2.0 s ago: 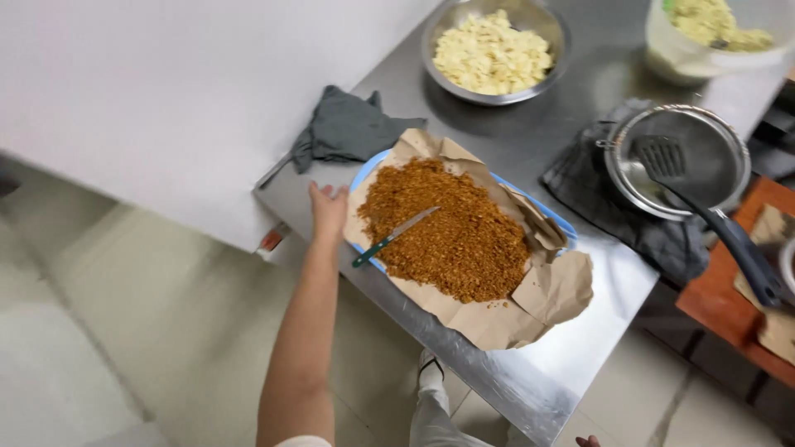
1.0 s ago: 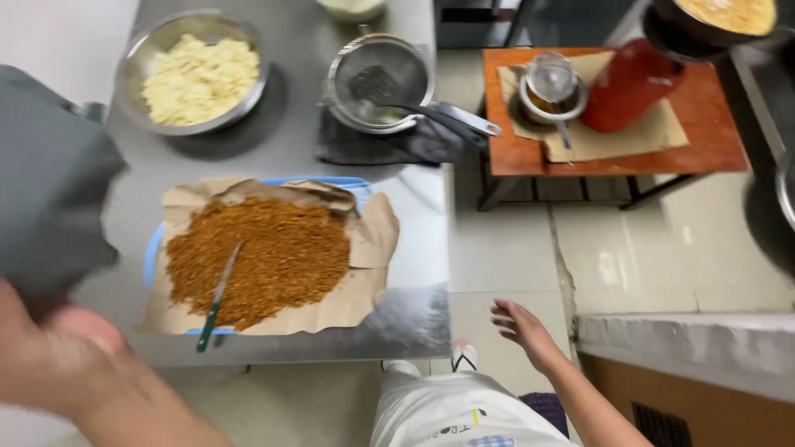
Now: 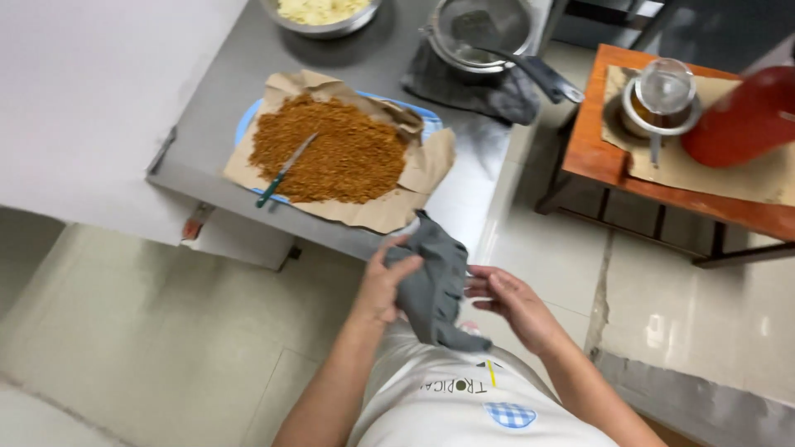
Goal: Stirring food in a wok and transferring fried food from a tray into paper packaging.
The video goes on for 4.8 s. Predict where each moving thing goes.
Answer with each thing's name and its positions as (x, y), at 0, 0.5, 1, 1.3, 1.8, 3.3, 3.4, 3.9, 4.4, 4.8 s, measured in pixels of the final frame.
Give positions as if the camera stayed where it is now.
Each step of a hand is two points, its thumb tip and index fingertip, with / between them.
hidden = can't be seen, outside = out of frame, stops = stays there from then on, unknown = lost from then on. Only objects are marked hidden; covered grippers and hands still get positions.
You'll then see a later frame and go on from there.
gray cloth: (434, 283) (140, 118) (173, 136) stops
green-handled knife: (286, 170) (286, 170) (290, 165) (276, 156) (271, 150) (368, 68) (381, 71) (388, 64) stops
large oil-stained brown paper: (342, 154) (342, 154) (345, 162) (339, 160) (334, 152) (328, 144) (329, 143) (342, 152) (335, 150) (349, 149)
left hand: (418, 259)/(405, 236) (114, 110)/(79, 117) (272, 193)/(273, 182) (263, 176)/(265, 174) (263, 176)/(269, 176) (348, 72)/(361, 65) (361, 75)/(374, 68) (275, 109)/(279, 95) (246, 174)/(244, 161) (240, 180)/(242, 161)
right hand: (491, 272)/(473, 267) (415, 161)/(423, 150) (407, 140)/(415, 120) (403, 129)/(409, 126) (403, 119)/(402, 116) (408, 131)/(422, 120) (409, 134)/(422, 123) (387, 130)/(412, 96) (403, 128)/(403, 115) (351, 222)/(360, 208)

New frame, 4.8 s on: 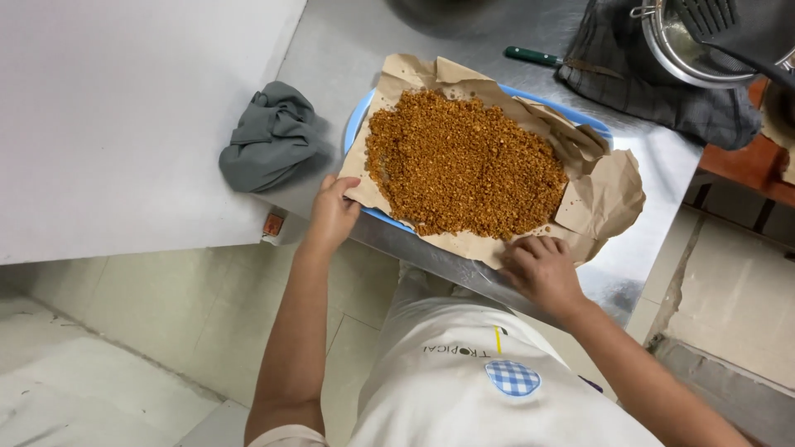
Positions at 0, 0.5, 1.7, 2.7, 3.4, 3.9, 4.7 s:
large oil-stained brown paper: (487, 169) (494, 163) (493, 151) (493, 163) (489, 165) stops
pile of fried golden crumbs: (465, 166) (473, 140) (495, 125) (482, 143) (479, 154) stops
smaller oil-spotted brown paper: hidden hidden (479, 215) (479, 215) (479, 215) (479, 215) (494, 98)
left hand: (358, 206)/(359, 183) (371, 145)/(367, 139) (407, 101)/(403, 84) (390, 121)/(394, 113) (382, 123)/(389, 115) (377, 121)/(381, 115) (377, 132)/(379, 129)
right hand: (500, 273)/(511, 256) (538, 217)/(543, 212) (548, 185)/(561, 180) (551, 181)/(559, 181) (555, 184)/(565, 196) (562, 177)/(567, 183) (572, 163)/(578, 161)

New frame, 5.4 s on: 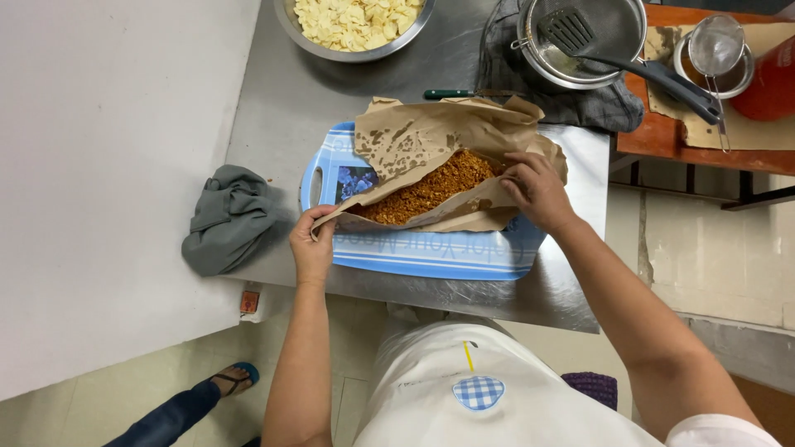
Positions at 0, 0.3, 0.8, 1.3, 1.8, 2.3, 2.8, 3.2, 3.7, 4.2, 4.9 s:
large oil-stained brown paper: (437, 202) (437, 201) (429, 203) (435, 199) (438, 199) (447, 172) (444, 201) (351, 280) outside outside outside
pile of fried golden crumbs: (429, 190) (427, 194) (416, 197) (423, 190) (423, 187) (438, 150) (421, 186) (321, 276) outside outside outside
left hand: (334, 215)/(335, 212) (335, 222)/(335, 219) (331, 225)/(331, 221) (330, 220)/(331, 216) (333, 212)/(333, 209) (314, 183)/(319, 181) (306, 225)/(305, 221) (203, 353)/(202, 348) outside outside outside
right hand: (501, 180)/(506, 177) (494, 170)/(494, 169) (499, 177)/(490, 171) (498, 181)/(491, 174) (502, 176)/(494, 158) (540, 139)/(533, 134) (521, 163)/(511, 154) (428, 216)/(418, 212) (160, 383)/(155, 377) (8, 416)/outside outside

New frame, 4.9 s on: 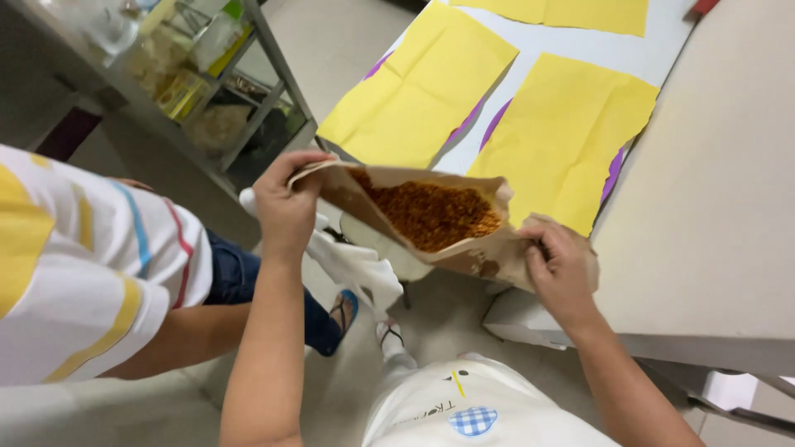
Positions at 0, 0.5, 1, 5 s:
large oil-stained brown paper: (437, 227) (462, 83) (467, 39) outside
pile of fried golden crumbs: (432, 214) (451, 84) (455, 59) (401, 76)
left hand: (327, 167)/(327, 159) (357, 28)/(362, 15) (377, 60)/(380, 51) (406, 63)/(405, 62)
right hand: (531, 247)/(518, 237) (536, 100)/(531, 92) (512, 14)/(513, 14) unknown

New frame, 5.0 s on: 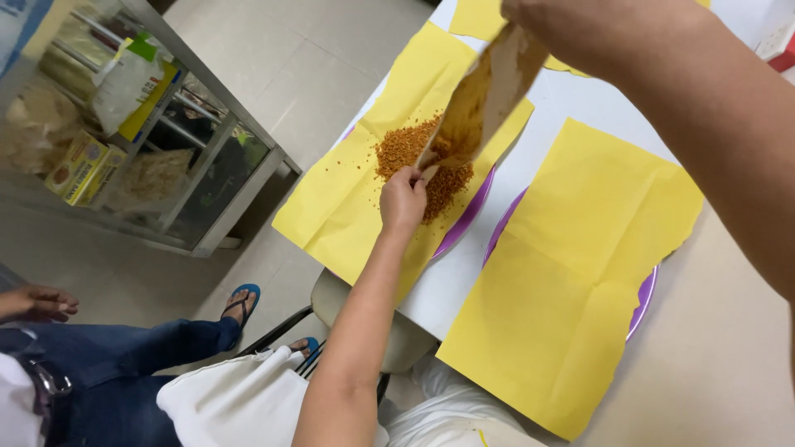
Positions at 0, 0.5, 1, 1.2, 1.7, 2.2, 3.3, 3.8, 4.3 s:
large oil-stained brown paper: (484, 93) (503, 86) (540, 111) (545, 151) (532, 228) (504, 233) outside outside outside
left hand: (424, 185)/(424, 178) (422, 179)/(425, 173) (397, 166)/(406, 162) (399, 167)/(408, 166) (434, 200)/(440, 204) (420, 234)/(431, 241) outside outside outside

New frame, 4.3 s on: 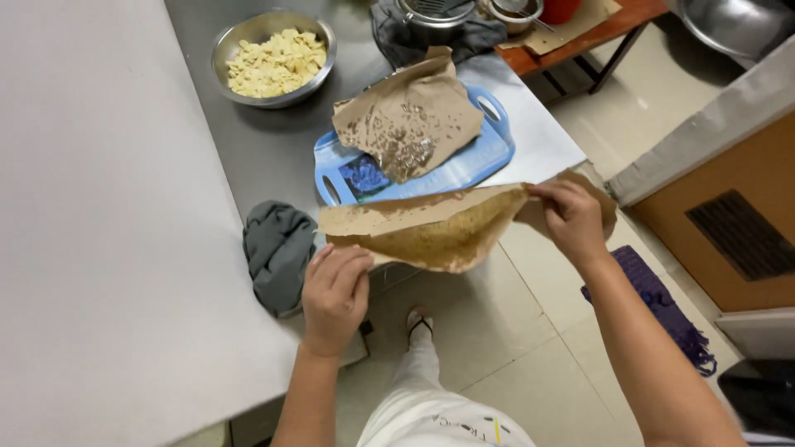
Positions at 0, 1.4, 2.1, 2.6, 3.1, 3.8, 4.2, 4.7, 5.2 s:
large oil-stained brown paper: (441, 227) (402, 147) (404, 156) (404, 156) (404, 156) hidden hidden hidden hidden
left hand: (366, 258)/(375, 253) (369, 217)/(374, 205) (493, 76)/(487, 67) outside outside outside outside outside outside
right hand: (548, 196)/(533, 185) (469, 130)/(469, 131) (575, 113)/(569, 114) (769, 95)/(768, 92) (754, 92)/(748, 89) (722, 26)/(717, 28) (705, 37)/(700, 43) (705, 23)/(700, 29) (706, 35)/(700, 43)

